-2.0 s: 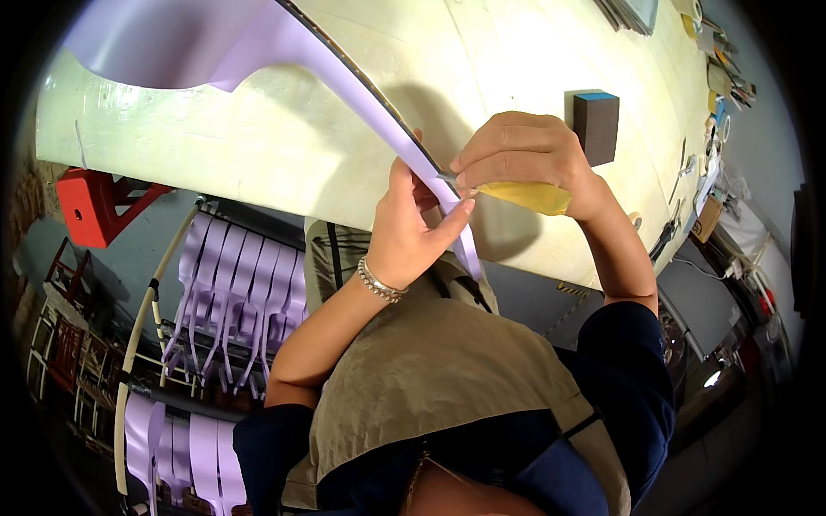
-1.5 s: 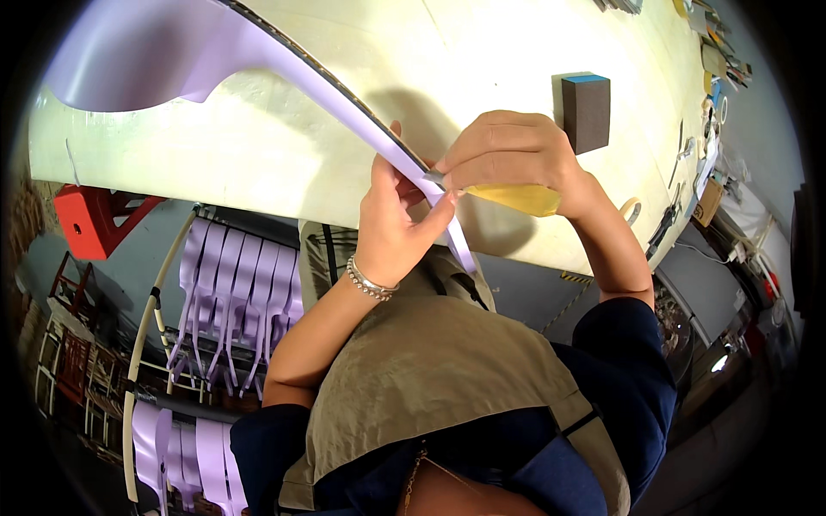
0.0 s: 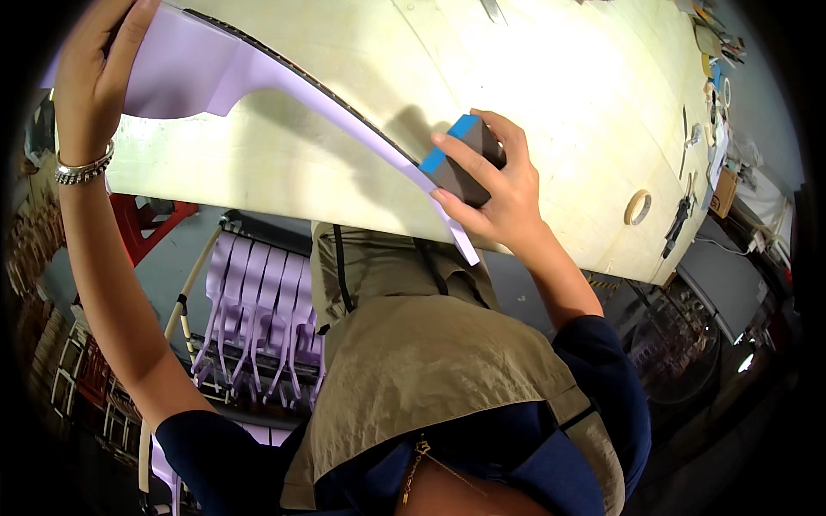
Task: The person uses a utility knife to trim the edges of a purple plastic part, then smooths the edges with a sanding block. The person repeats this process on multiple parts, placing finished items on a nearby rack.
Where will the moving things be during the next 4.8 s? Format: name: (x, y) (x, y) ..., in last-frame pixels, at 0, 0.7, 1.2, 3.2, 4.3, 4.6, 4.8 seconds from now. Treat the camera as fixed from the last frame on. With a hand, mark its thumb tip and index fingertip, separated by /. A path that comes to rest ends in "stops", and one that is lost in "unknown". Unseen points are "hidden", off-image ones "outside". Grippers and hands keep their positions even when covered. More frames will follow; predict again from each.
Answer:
purple ukulele: (239, 71) (242, 65) (248, 64) (243, 67) (158, 195) (173, 350) (179, 437)
dark sanding block with blue side: (465, 160) (343, 57) (313, 31) (444, 135) hidden hidden hidden
left hand: (142, 2)/outside outside outside (142, 6)/outside (196, 193)/(174, 190) (126, 391)/(116, 396) (146, 471)/(149, 463)
right hand: (443, 192)/(441, 141) (328, 91)/(317, 31) (293, 62)/(290, 6) (424, 169)/(416, 117) (243, 125)/(261, 157) (156, 211)/(174, 220) (165, 252)/(180, 249)

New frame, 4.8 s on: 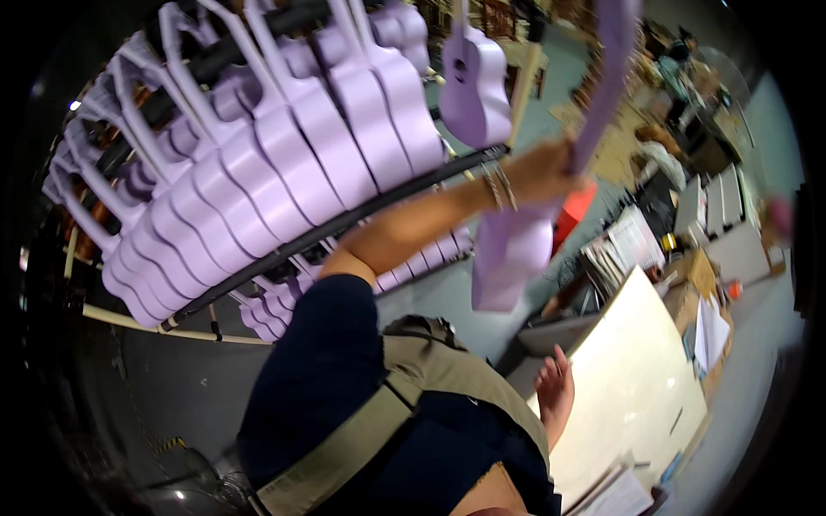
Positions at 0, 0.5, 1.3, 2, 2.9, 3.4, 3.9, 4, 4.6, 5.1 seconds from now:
purple ukulele: (529, 213) (491, 108) (438, 75) (446, 78) hidden hidden hidden hidden hidden hidden
purple ukulele: hidden hidden hidden hidden hidden (571, 462) (572, 454) (571, 446) (578, 435) (575, 446)
left hand: (587, 188)/(566, 164) outside/(507, 0) (451, 6)/(435, 18) outside unknown
right hand: (571, 362)/(556, 347) (568, 377)/(554, 366) (567, 357)/(555, 348) (553, 354)/(542, 345) (531, 397)/(524, 384) (505, 510)/(520, 493) (474, 513)/(493, 498) (476, 507)/(494, 493) (486, 513)/(508, 494) outside/(491, 495)

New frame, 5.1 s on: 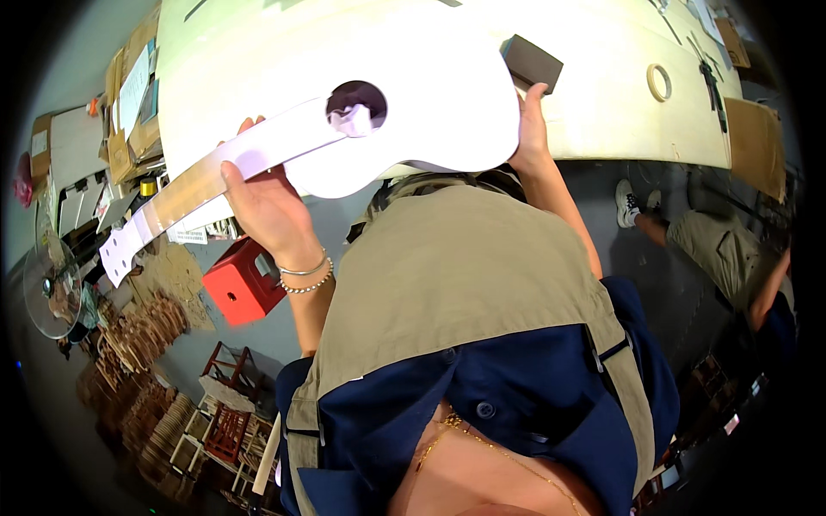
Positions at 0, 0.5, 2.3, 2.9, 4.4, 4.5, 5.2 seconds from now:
purple ukulele: (338, 116) (358, 120) (297, 186) (316, 186) (312, 179) (316, 179) (300, 160)
left hand: (222, 165)/(231, 134) (248, 163)/(238, 123) (217, 277)/(206, 262) (227, 315)/(164, 309) (211, 221)/(205, 210) (210, 217)/(199, 208) (214, 213)/(224, 199)
right hand: (544, 82)/(485, 74) (538, 90)/(496, 85) (447, 154)/(445, 85) (453, 149)/(448, 99) (434, 156)/(435, 74) (437, 155)/(440, 73) (410, 155)/(402, 94)

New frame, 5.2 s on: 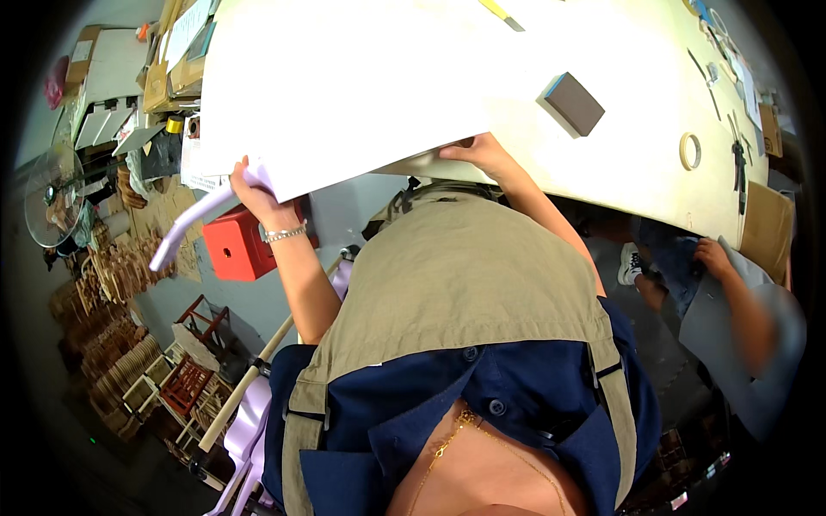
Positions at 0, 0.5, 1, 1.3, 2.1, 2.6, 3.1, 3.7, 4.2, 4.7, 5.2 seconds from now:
purple ukulele: (336, 135) (319, 233) (330, 181) (323, 166) (441, 77) (363, 73) (366, 94) (384, 102) (398, 104) (435, 97) (409, 72)
left hand: (238, 163)/(251, 153) (299, 200)/(312, 192) (257, 198)/(267, 196) (224, 172)/(234, 178) (407, 45)/(391, 25) (238, 50)/(262, 29) (257, 103)/(284, 90) (270, 89)/(295, 72) (281, 117)/(318, 76) (263, 94)/(270, 44) (236, 76)/(260, 13)
right hand: (441, 159)/(448, 101) (396, 253)/(360, 108) (419, 186)/(428, 78) (450, 161)/(477, 75) (468, 140)/(515, 67) (516, 121)/(532, 103) (555, 121)/(512, 91) (566, 136)/(520, 113) (531, 157)/(540, 126) (574, 131)/(543, 109) (536, 112)/(502, 114)

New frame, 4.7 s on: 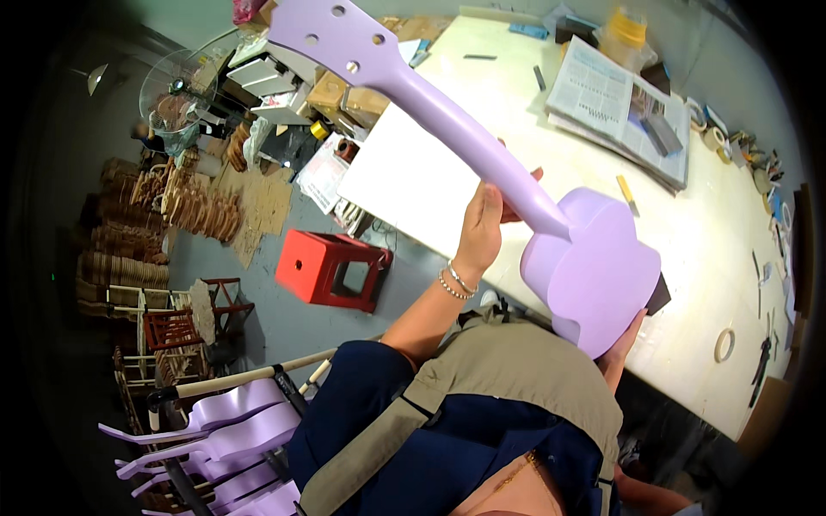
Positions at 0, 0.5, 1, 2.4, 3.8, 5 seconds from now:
purple ukulele: (568, 245) (558, 218) (500, 145) (519, 168) (538, 180) (534, 179)
left hand: (490, 183)/(495, 145) (498, 164)/(510, 122) (516, 90)/(495, 69) (559, 110)/(529, 81) (518, 64)/(494, 25) (495, 33)/(484, 16)
right hand: (643, 307)/(627, 283) (621, 284)/(595, 276) (620, 262)/(578, 257) (637, 233)/(591, 222) (514, 179)/(518, 116) (508, 168)/(517, 110)

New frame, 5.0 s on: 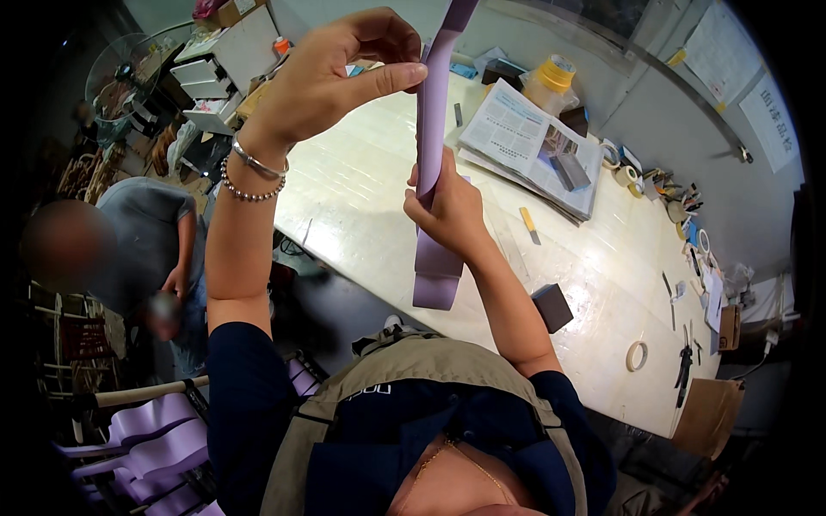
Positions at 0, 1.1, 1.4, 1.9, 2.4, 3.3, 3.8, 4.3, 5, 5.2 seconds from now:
purple ukulele: (435, 206) (441, 210) (458, 193) (469, 188) (471, 212) (462, 207) (454, 213) (441, 222) (433, 213) (430, 213)
thin purple tape strip: hidden (407, 152) (389, 255) (390, 251) (345, 224) (310, 240) (316, 246) hidden hidden hidden
left hand: (414, 76)/(409, 59) (386, 152)/(378, 150) (356, 307)/(345, 304) (307, 307)/(308, 305) (192, 280)/(199, 277) (308, 226)/(307, 224) (319, 203)/(300, 194) (369, 76)/(380, 61) (383, 81)/(378, 76) (377, 82)/(372, 78)
right hand: (412, 195)/(427, 143) (449, 138)/(437, 115) (467, 102)/(450, 107) (478, 113)/(475, 107) (503, 166)/(470, 150) (504, 154)/(476, 141) (494, 156)/(478, 141) (434, 180)/(434, 168) (416, 187)/(423, 179) (412, 190)/(421, 183)

